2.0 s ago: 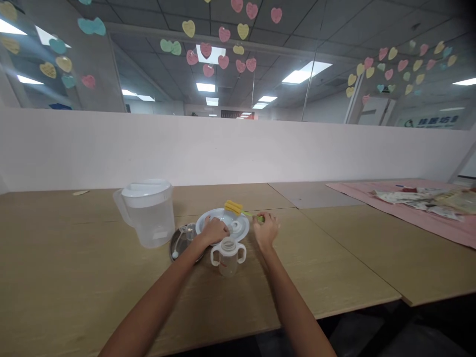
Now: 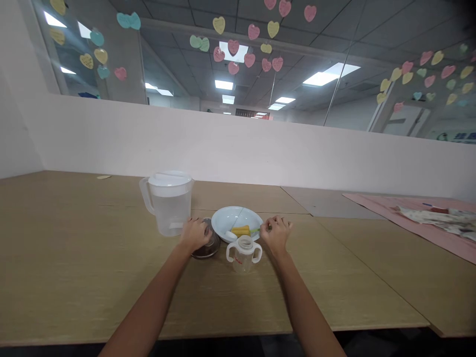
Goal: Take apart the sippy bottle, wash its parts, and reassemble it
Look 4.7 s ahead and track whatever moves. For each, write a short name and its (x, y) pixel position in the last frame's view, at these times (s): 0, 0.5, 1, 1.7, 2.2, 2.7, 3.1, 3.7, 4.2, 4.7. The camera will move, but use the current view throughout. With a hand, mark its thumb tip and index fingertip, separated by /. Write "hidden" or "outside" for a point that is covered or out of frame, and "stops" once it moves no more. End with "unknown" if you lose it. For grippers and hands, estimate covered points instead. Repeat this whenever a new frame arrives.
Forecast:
clear sippy bottle with white handles: (244, 254) (244, 254) (244, 254) (244, 254) (244, 254) (244, 254) (244, 254) (250, 255) (251, 247) (218, 215)
yellow sponge brush with green handle: (248, 231) (248, 230) (252, 225) (251, 225) (251, 227) (251, 227) (251, 227) (253, 226) (257, 220) (255, 216)
white screw collar with nipple: (231, 236) (232, 234) (226, 223) (213, 224) (211, 232) (211, 234) (210, 236) (209, 240) stops
left hand: (209, 228)/(207, 233) (231, 234)/(234, 230) (228, 229)/(227, 218) (218, 225)/(214, 220) (215, 232)/(213, 228) (217, 237)/(214, 227) (213, 234)/(212, 229) (252, 259)/(253, 233) (253, 249)/(246, 227) (225, 220)/(218, 205)
right hand: (266, 225)/(267, 228) (268, 225)/(266, 229) (267, 219)/(266, 229) (266, 219)/(266, 231) (267, 221)/(265, 231) (267, 222)/(266, 231) (268, 222)/(266, 230) (271, 222)/(268, 228) (272, 218)/(267, 229) (265, 214)/(264, 227)

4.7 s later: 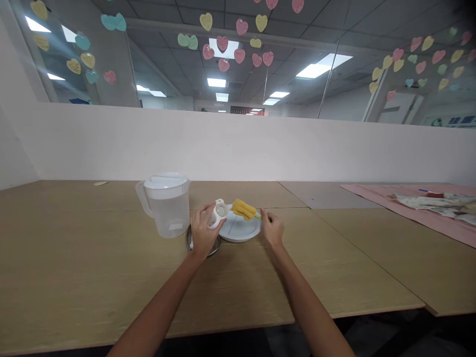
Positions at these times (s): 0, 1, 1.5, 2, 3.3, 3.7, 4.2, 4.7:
clear sippy bottle with white handles: (216, 214) (218, 218) (210, 214) (252, 252) (243, 250) stops
yellow sponge brush with green handle: (253, 213) (235, 219) (267, 202) (258, 214) (264, 235) stops
weighted straw with clear disc: (193, 234) (193, 234) (193, 234) (193, 234) (205, 210) (225, 220) stops
thin wire straw brush: (236, 214) (236, 214) (236, 214) (236, 214) (229, 211) (221, 169) (167, 190) hidden
left hand: (223, 218)/(215, 204) (220, 225)/(230, 214) (216, 216)/(195, 199) (255, 264)/(249, 231) (203, 213)/(206, 210) (228, 221)/(231, 219) (226, 223)/(230, 222) (225, 223)/(230, 223)
right hand: (263, 210)/(263, 223) (249, 222)/(250, 219) (281, 215)/(280, 212) (269, 229)/(269, 229) (237, 213)/(233, 214) (224, 189)/(224, 179) (220, 208)/(219, 208) (224, 207)/(223, 206)

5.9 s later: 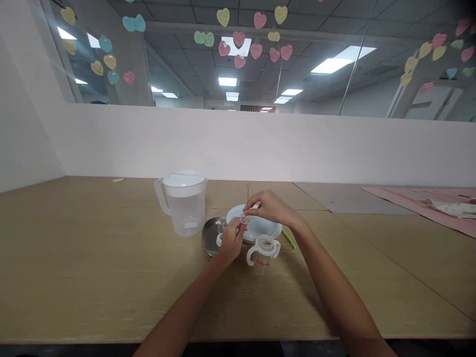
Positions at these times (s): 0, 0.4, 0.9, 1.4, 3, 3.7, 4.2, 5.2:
weighted straw with clear disc: (244, 221) (244, 221) (238, 221) (241, 217) (242, 229) (228, 225) (238, 223) (264, 218)
thin wire straw brush: (248, 200) (247, 209) hidden hidden (258, 217) (250, 227) stops
left hand: (245, 223)/(247, 231) (244, 223)/(245, 232) (240, 220)/(243, 228) (242, 220)/(245, 227) (250, 227)/(249, 226) (232, 224)/(234, 224) (225, 234)/(226, 227) (216, 217)/(212, 215)
right hand: (245, 212)/(245, 213) (244, 196)/(250, 209) (236, 212)/(242, 223) (237, 204)/(244, 217) (266, 205)/(264, 203) (262, 232)/(260, 231) (247, 232)/(250, 236) (257, 212)/(253, 215)

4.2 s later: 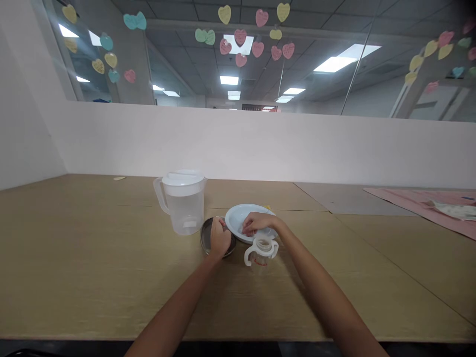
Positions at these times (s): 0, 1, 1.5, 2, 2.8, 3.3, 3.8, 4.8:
white screw collar with nipple: hidden (220, 222) (225, 217) (231, 214) (235, 214) (236, 216) (237, 218) (265, 224)
weighted straw with clear disc: (235, 223) (261, 219) (256, 229) (264, 244) stops
left hand: (223, 234)/(224, 227) (214, 217)/(209, 215) (221, 214)/(214, 211) (225, 215)/(217, 212) (235, 215)/(231, 207) (234, 219)/(236, 210) (241, 220)/(237, 209) (268, 252)/(260, 222)
right hand: (245, 233)/(248, 236) (254, 213)/(250, 216) (262, 235)/(258, 232) (240, 215)/(234, 205) (235, 204)/(236, 208) (233, 207)/(242, 215) (234, 201)/(241, 209) (264, 215)/(273, 217)

